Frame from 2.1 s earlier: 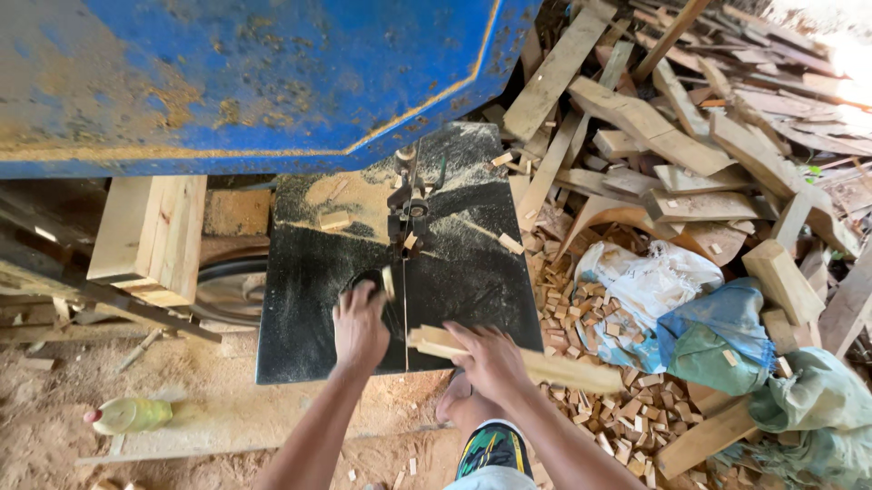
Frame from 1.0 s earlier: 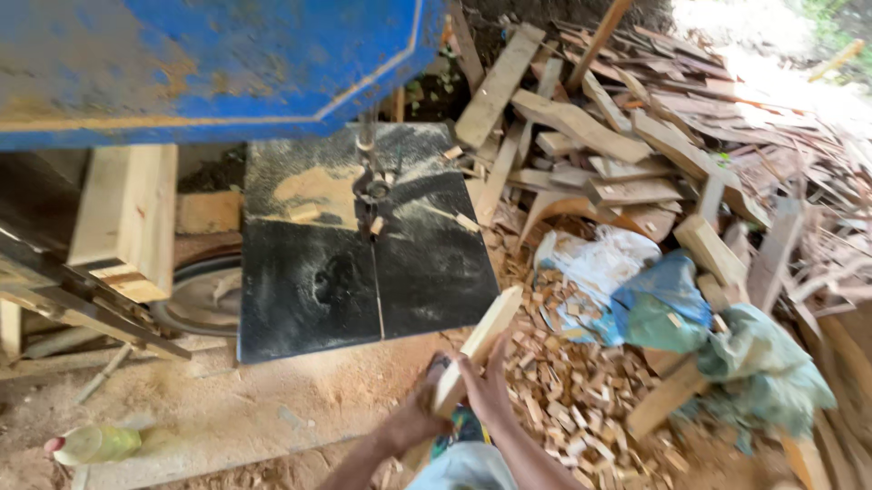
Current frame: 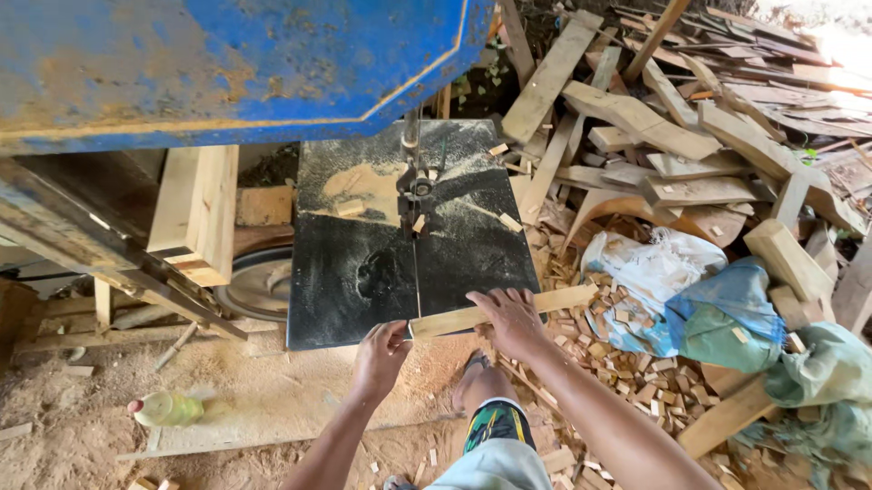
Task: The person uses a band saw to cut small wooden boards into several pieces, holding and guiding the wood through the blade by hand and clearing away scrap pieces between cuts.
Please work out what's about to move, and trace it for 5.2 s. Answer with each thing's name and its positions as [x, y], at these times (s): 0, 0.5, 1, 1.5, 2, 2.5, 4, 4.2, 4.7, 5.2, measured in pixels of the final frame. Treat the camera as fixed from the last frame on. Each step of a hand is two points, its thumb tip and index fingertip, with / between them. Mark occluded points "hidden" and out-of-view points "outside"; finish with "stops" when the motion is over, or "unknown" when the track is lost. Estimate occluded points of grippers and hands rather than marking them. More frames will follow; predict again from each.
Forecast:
pale wooden board with tapered end: [501, 312] [505, 268] [502, 241] [502, 240] [501, 238] [500, 238] [382, 312] [353, 282] [330, 249] [335, 238]
left hand: [410, 343]/[404, 325] [416, 277]/[413, 268] [419, 249]/[415, 240] [418, 248]/[415, 240] [418, 246]/[414, 240] [417, 246]/[414, 241] [369, 324]/[388, 295] [349, 289]/[370, 268] [363, 258]/[356, 244] [364, 249]/[361, 233]
right hand: [478, 331]/[473, 298] [472, 278]/[473, 256] [471, 250]/[471, 229] [469, 249]/[472, 227] [468, 247]/[470, 226] [467, 246]/[470, 226] [469, 297]/[479, 283] [478, 300]/[485, 280] stops

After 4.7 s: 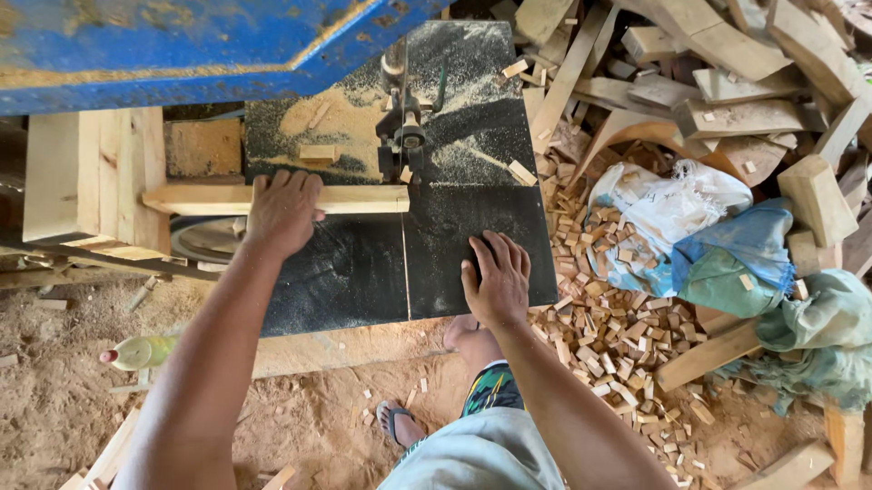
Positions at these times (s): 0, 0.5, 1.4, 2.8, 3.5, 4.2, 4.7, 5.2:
pale wooden board with tapered end: [277, 200] [281, 186] [281, 181] [284, 189] [303, 335] [406, 330] [410, 294] [411, 279]
left hand: [321, 211]/[311, 192] [322, 200]/[316, 179] [321, 197]/[316, 170] [323, 202]/[321, 177] [347, 329]/[324, 306] [439, 443]/[394, 383] [440, 411]/[397, 357] [435, 395]/[400, 338]
right hand: [467, 263]/[475, 239] [465, 263]/[474, 238] [465, 263]/[473, 239] [466, 262]/[475, 238] [471, 264]/[480, 241] [387, 284]/[416, 243] [398, 281]/[423, 233] [399, 269]/[423, 222]

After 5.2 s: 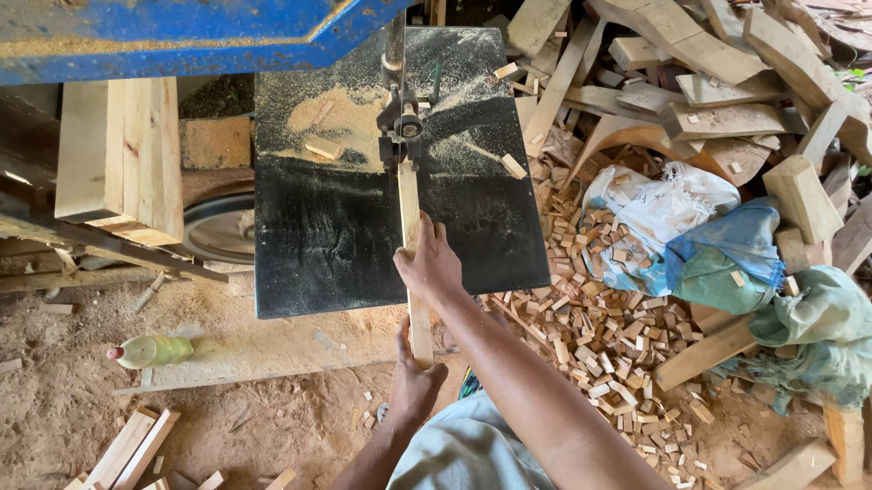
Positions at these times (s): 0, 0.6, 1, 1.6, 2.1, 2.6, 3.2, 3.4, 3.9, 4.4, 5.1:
pale wooden board with tapered end: [414, 263] [420, 257] [418, 257] [416, 255] [412, 256] [412, 257] [387, 312] [384, 282] [375, 252] [367, 279] [344, 245]
left hand: [437, 371]/[403, 319] [442, 364]/[411, 310] [443, 360]/[410, 307] [439, 360]/[408, 310] [437, 356]/[402, 308] [437, 356]/[400, 309] [431, 422]/[383, 369] [417, 392]/[372, 343] [390, 348]/[354, 298] [373, 394]/[341, 341] [343, 346]/[323, 292]
right hand: [404, 253]/[426, 210] [410, 249]/[430, 208] [410, 249]/[429, 207] [407, 247]/[427, 204] [401, 244]/[421, 203] [402, 244]/[425, 203] [358, 311]/[389, 261] [362, 302]/[398, 246] [373, 288]/[396, 245] [376, 316]/[386, 274] [375, 317]/[381, 277]

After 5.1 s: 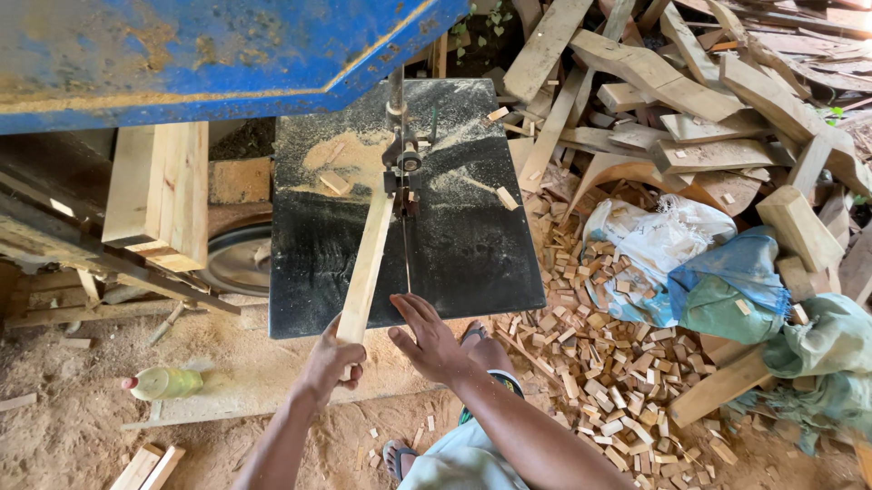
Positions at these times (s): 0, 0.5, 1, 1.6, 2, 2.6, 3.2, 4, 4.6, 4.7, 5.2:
pale wooden board with tapered end: [364, 269] [394, 332] [397, 299] [401, 286] [403, 283] [406, 277] [406, 276] [405, 276] [385, 356] [373, 384] [360, 462]
left hand: [362, 359]/[344, 312] [404, 447]/[376, 390] [405, 392]/[377, 344] [405, 380]/[381, 327] [408, 378]/[384, 327] [413, 372]/[389, 321] [414, 369]/[391, 320] [414, 366]/[392, 317] [394, 442]/[362, 403] [390, 453]/[350, 416] [363, 464]/[327, 420]
right hand: [391, 329]/[396, 296] [374, 319]/[409, 277] [374, 301]/[413, 256] [380, 285]/[418, 245] [384, 281]/[420, 242] [389, 278]/[423, 238] [391, 278]/[422, 235] [391, 277]/[421, 233] [382, 364]/[412, 306] [373, 404]/[395, 333] outside/[342, 459]

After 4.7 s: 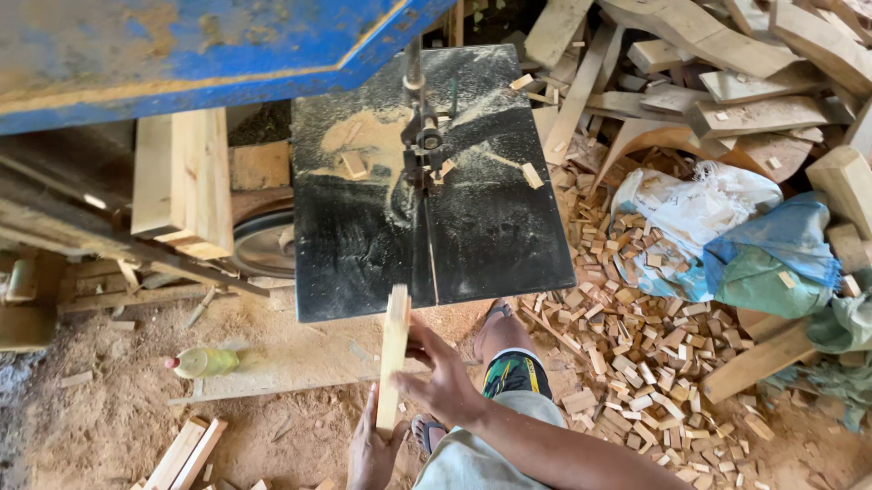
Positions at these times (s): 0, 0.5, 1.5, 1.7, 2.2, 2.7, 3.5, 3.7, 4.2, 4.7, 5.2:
pale wooden board with tapered end: [392, 358] [381, 432] [411, 326] [424, 384] hidden hidden hidden hidden hidden hidden hidden
pale wooden board: [153, 174] [153, 174] hidden hidden hidden [163, 207] [344, 317] [367, 309] [473, 282] [529, 230] [535, 214]
left hand: [409, 425]/[370, 388] [382, 434]/[348, 391] [444, 415]/[422, 400] [467, 407]/[467, 409] outside [234, 271]/[182, 269] [321, 403]/[289, 368] [313, 383]/[294, 354] [417, 312]/[416, 285] [425, 265]/[411, 243] [437, 232]/[434, 230]
right hand: [394, 377]/[415, 308] [375, 482]/[364, 429] [432, 357]/[423, 310] [457, 354]/[452, 319] [469, 428]/[454, 412] [450, 377]/[447, 361] [472, 402]/[465, 381] [484, 411]/[477, 391] [531, 341]/[528, 318] [495, 251]/[493, 221] [489, 227]/[490, 204]

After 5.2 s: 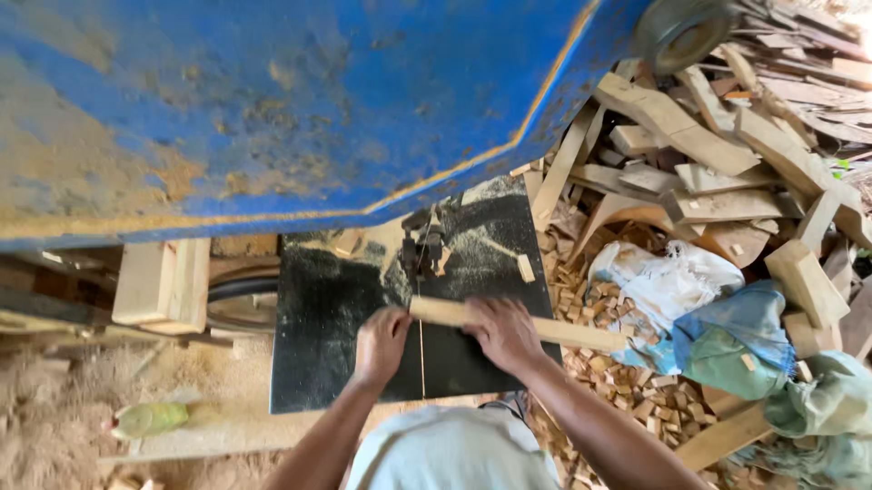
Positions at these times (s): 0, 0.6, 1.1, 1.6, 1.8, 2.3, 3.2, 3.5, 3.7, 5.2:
pale wooden board: [518, 325] [520, 307] [517, 298] [519, 291] [518, 288] [520, 287] [522, 298] [523, 293] [525, 292] [513, 299]
left hand: [407, 324]/[403, 321] [413, 298]/[410, 296] [413, 294]/[411, 291] [414, 291]/[412, 289] [415, 290]/[411, 289] [416, 287]/[413, 286] [419, 289]/[418, 288] [419, 286]/[416, 286] [419, 286]/[412, 287] [425, 385]/[424, 349]
right hand: [466, 326]/[468, 299] [467, 307]/[472, 283] [466, 300]/[471, 278] [467, 296]/[472, 276] [466, 293]/[472, 273] [468, 292]/[473, 270] [472, 299]/[478, 276] [470, 294]/[478, 271] [470, 291]/[477, 268] [506, 290]/[534, 266]

